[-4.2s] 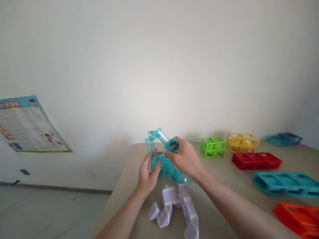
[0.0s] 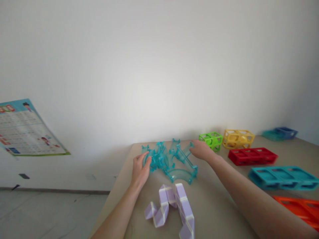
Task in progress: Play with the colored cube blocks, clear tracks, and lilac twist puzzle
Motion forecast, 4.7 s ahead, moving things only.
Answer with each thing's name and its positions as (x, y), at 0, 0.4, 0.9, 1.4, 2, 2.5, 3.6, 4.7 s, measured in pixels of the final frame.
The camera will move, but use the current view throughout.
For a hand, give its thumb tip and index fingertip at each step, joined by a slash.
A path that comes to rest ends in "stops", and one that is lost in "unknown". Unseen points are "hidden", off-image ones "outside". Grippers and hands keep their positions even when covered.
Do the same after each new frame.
clear teal track pieces: (169, 161) (170, 160) (171, 161) (171, 160) (166, 159) (161, 157) (159, 152) (159, 151)
left hand: (149, 156)/(149, 152) (149, 156)/(149, 153) (149, 156)/(149, 153) (150, 157)/(149, 154) (149, 155)/(148, 149) (159, 165)/(151, 148) (159, 169)/(147, 147) (153, 160)/(143, 144)
right hand: (188, 148)/(189, 145) (184, 152)/(188, 145) (198, 148)/(195, 144) (191, 152)/(191, 149) (176, 166)/(173, 146) (175, 172)/(167, 149) (174, 172)/(167, 145) (169, 164)/(173, 140)

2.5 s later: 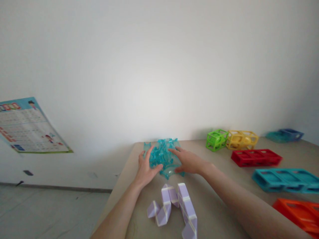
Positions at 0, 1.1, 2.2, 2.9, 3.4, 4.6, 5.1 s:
clear teal track pieces: (164, 157) (161, 152) (162, 151) (163, 149) stops
lilac twist puzzle: (174, 203) (174, 203) (174, 203) (177, 201) (176, 193) (178, 172) (176, 173)
left hand: (162, 165)/(153, 147) (162, 168)/(149, 146) (156, 159)/(146, 144) (160, 166)/(163, 166) (170, 176)/(177, 179) (176, 177)/(179, 180) (175, 178)/(177, 178)
right hand: (177, 172)/(169, 149) (176, 172)/(169, 145) (171, 164)/(175, 140) (179, 192)/(183, 197) (182, 181)/(180, 181) (183, 170)/(182, 176) (181, 174)/(184, 179)

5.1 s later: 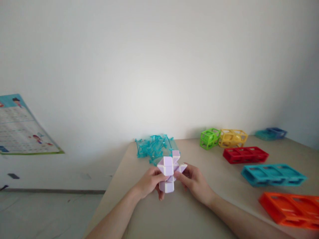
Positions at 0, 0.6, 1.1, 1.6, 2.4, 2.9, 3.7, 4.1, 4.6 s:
lilac twist puzzle: (170, 171) (167, 173) (165, 174) (167, 172) (164, 172) (161, 173) (158, 171) (156, 177) (157, 184)
left hand: (169, 176)/(171, 176) (170, 181)/(171, 181) (170, 178)/(171, 181) (172, 180)/(172, 182) (175, 192)/(173, 184) (172, 195)/(172, 179) (172, 187)/(168, 176) (170, 180)/(162, 173) (173, 187)/(164, 177)
right hand: (175, 172)/(178, 177) (179, 170)/(185, 185) (177, 172)/(184, 185) (173, 174)/(174, 182) (171, 181)/(169, 183) (176, 180)/(181, 189) (174, 182)/(170, 186) (175, 181)/(170, 181) (175, 175)/(172, 175)

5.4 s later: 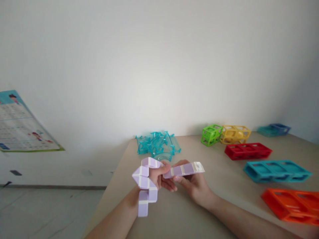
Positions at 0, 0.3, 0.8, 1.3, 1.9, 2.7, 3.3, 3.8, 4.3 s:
lilac twist puzzle: (157, 171) (157, 171) (162, 167) (169, 172) (171, 174) (171, 176) (171, 177) (176, 168) (178, 164)
left hand: (170, 164)/(171, 170) (170, 162)/(179, 178) (172, 175)/(170, 165) (169, 168)/(169, 165) (175, 175)/(177, 165) (178, 184)/(176, 164) (173, 173)/(177, 166) (170, 172)/(177, 168) (170, 171)/(173, 163)
right hand: (176, 176)/(176, 173) (174, 182)/(174, 175) (176, 170)/(178, 169) (178, 168)/(182, 170) (176, 176)/(182, 176) (178, 163)/(185, 175) (177, 165)/(185, 180) (189, 156)/(188, 169) (179, 165)/(177, 160)

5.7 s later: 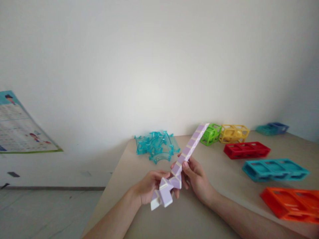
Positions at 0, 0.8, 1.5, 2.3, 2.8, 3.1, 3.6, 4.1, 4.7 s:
lilac twist puzzle: (179, 165) (176, 175) (176, 174) (177, 180) (179, 180) (179, 179) (184, 165) (183, 166) (183, 162)
left hand: (171, 172)/(178, 185) (168, 184)/(180, 196) (167, 180)/(170, 189) (172, 182)/(168, 195) (176, 185)/(174, 201) (175, 186)/(179, 203) (173, 172)/(173, 165) (180, 186)/(177, 175) (178, 181)/(176, 176)
right hand: (182, 161)/(179, 160) (180, 167)/(170, 169) (178, 184)/(173, 168) (184, 171)/(175, 174) (185, 171)/(175, 174) (184, 171)/(175, 175) (184, 158)/(180, 163) (183, 167)/(178, 160) (180, 164)/(180, 157)

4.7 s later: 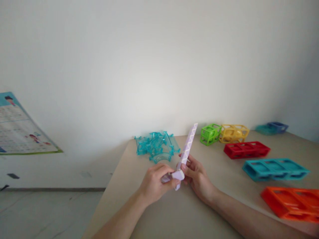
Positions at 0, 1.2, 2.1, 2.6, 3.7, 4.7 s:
lilac twist puzzle: (183, 162) (186, 162) (185, 162) (201, 160) (199, 180) (201, 184)
left hand: (178, 181)/(177, 176) (173, 168)/(173, 174) (175, 175)/(183, 186) (174, 170)/(171, 169) (166, 159)/(171, 167) (167, 164)/(167, 180)
right hand: (180, 164)/(180, 157) (179, 167)/(182, 163) (183, 166)/(180, 167) (181, 163)/(189, 160) (176, 174)/(182, 170) (178, 179)/(173, 170)

